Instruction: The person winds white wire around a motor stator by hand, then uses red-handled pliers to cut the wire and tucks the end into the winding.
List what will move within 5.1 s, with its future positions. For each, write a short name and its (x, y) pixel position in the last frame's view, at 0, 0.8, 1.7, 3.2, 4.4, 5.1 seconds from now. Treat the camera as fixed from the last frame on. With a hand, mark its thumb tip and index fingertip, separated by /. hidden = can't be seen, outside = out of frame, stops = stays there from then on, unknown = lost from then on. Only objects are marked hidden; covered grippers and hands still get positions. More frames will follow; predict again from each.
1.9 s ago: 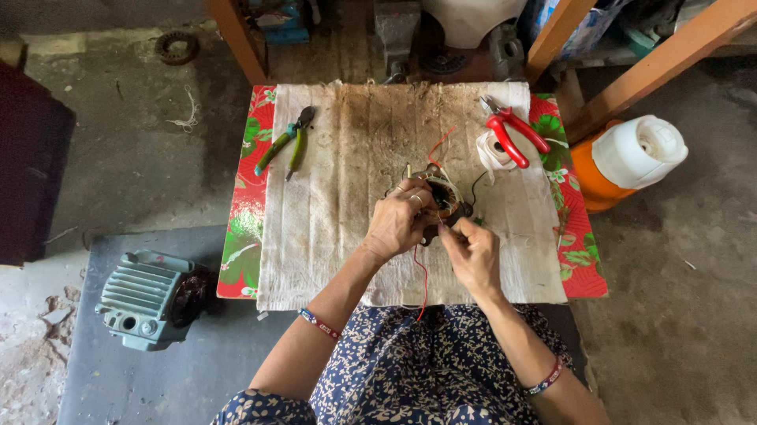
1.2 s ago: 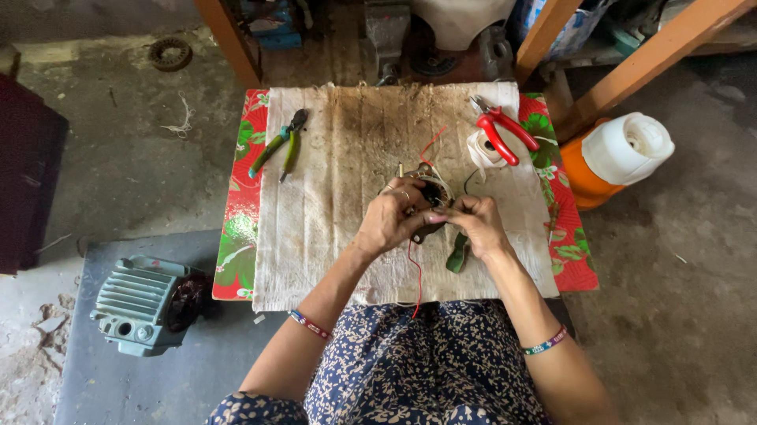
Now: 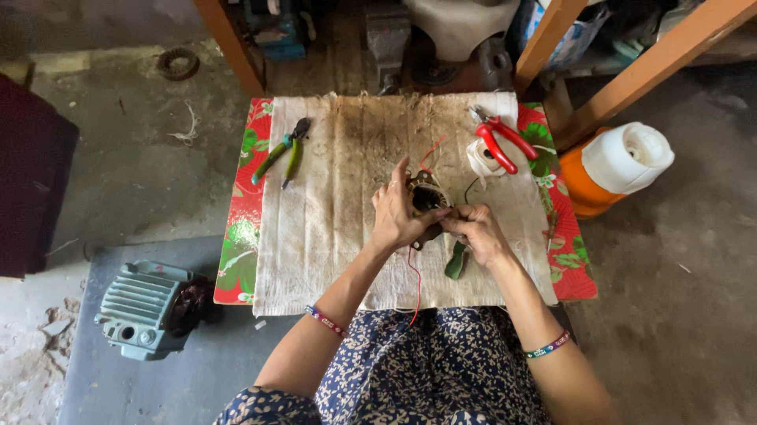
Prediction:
length of white wire: (442, 214) (445, 215) (413, 259) (461, 249) (437, 225) (438, 222)
left hand: (448, 214)/(401, 155) (437, 232)/(434, 219) (424, 224)/(433, 211) (417, 208)/(420, 203) (422, 205)/(416, 202) (427, 211)/(421, 205)
right hand: (442, 222)/(438, 221) (446, 221)/(450, 228) (397, 282)/(412, 282) (498, 241)/(501, 238) (448, 236)/(454, 240) (446, 231)/(452, 234)

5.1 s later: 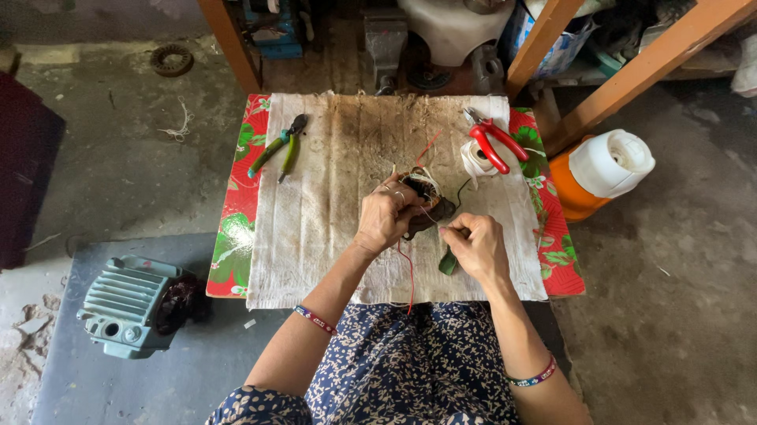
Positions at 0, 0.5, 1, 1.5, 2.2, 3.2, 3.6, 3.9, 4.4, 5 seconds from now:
length of white wire: (434, 221) (436, 223) (439, 225) (440, 224) (436, 223) (434, 218) (430, 219) (430, 216) (438, 204) (438, 208)
right hand: (442, 229)/(448, 233) (450, 227)/(451, 236) (456, 232)/(455, 237) (456, 232)/(454, 245) (439, 230)/(439, 234) (436, 222)/(438, 228) (430, 229)/(431, 224) (426, 226)/(432, 225) (446, 204)/(443, 197) (423, 194)/(429, 202)

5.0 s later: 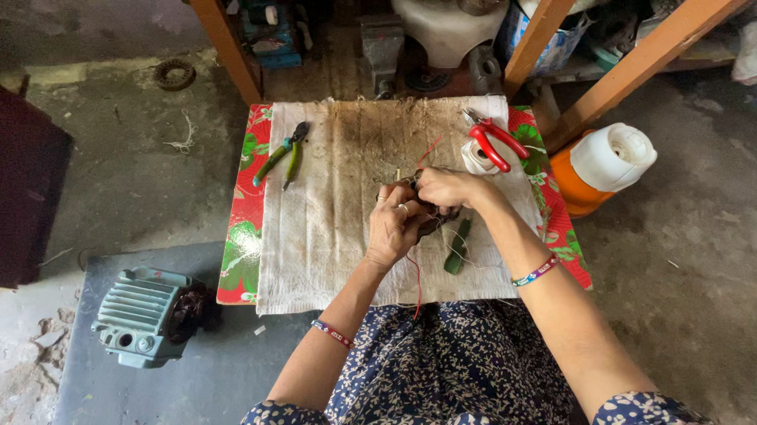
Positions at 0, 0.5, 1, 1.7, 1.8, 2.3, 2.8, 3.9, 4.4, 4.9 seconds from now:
length of white wire: (440, 210) (437, 203) (517, 197) (448, 207) (448, 203) (444, 210) (442, 213) (442, 214) (442, 230) (438, 244)
right hand: (425, 197)/(431, 204) (434, 190)/(432, 186) (665, 177)/(684, 178) (464, 193)/(467, 187) (467, 192)/(469, 188) (461, 201)/(464, 198) (457, 215)/(460, 211) (456, 218)/(457, 214) (457, 238)/(458, 233) (450, 238)/(445, 237)

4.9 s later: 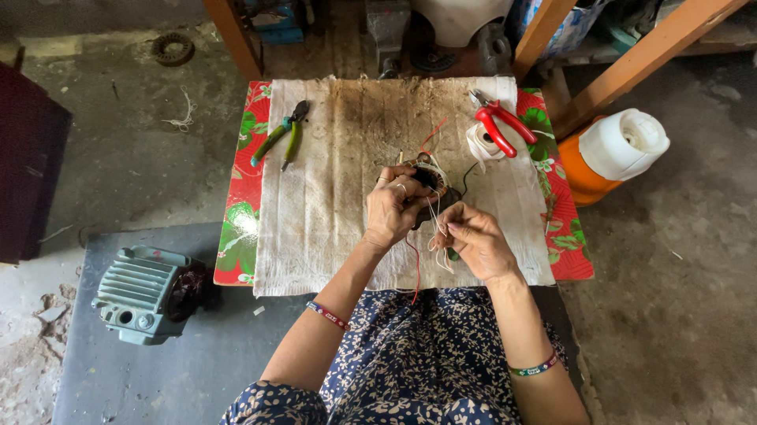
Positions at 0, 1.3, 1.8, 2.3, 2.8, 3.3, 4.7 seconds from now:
length of white wire: (439, 229) (448, 215) (542, 216) (452, 204) (433, 197) (438, 180) (435, 193)
right hand: (451, 223)/(446, 222) (476, 245)/(477, 217) (674, 235)/(683, 242) (448, 217)/(461, 192) (438, 197)/(440, 198) (440, 151)/(442, 158) (443, 194)/(438, 187)

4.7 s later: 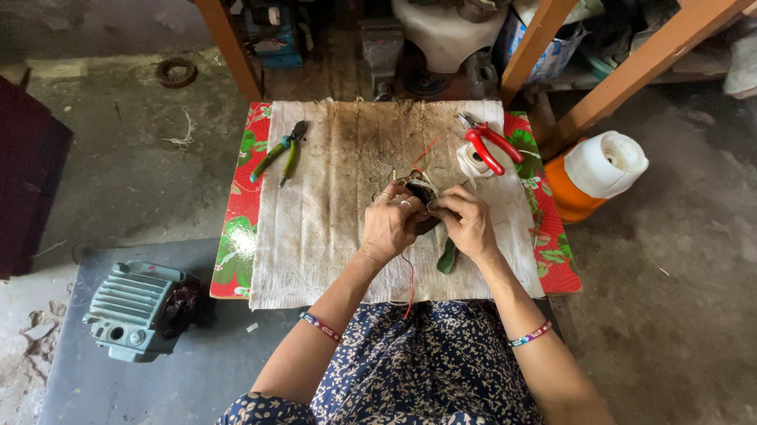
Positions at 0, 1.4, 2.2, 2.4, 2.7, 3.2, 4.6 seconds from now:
length of white wire: (431, 207) (429, 207) (431, 213) (430, 211) (432, 214) (432, 214) (453, 251)
right hand: (439, 208)/(434, 201) (429, 207)/(435, 219) (437, 219)/(444, 229) (438, 209)/(451, 221) (434, 223)/(446, 239) (435, 221)/(446, 232) (515, 248)/(518, 249)

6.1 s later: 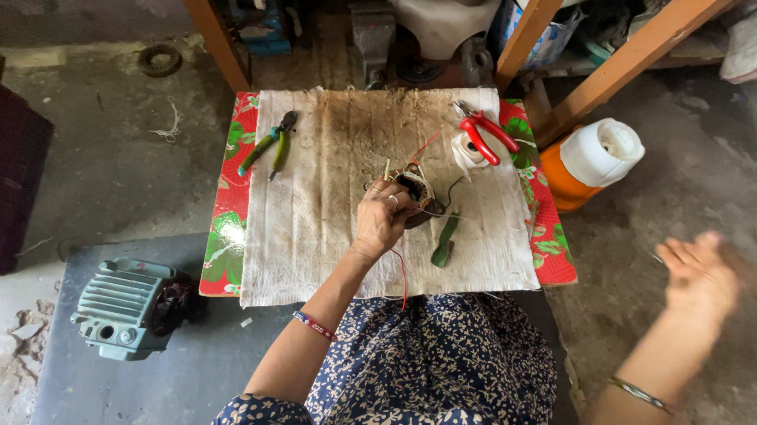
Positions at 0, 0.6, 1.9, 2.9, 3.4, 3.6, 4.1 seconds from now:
length of white wire: (455, 216) (462, 223) (447, 218) (440, 214) (436, 212) (433, 213) (423, 216)
right hand: (714, 235)/(706, 239) (513, 250)/(507, 237) (443, 239)/(447, 240) (444, 227)/(449, 233) (441, 226)/(444, 229) (432, 226)/(434, 226) (415, 219)/(429, 217)

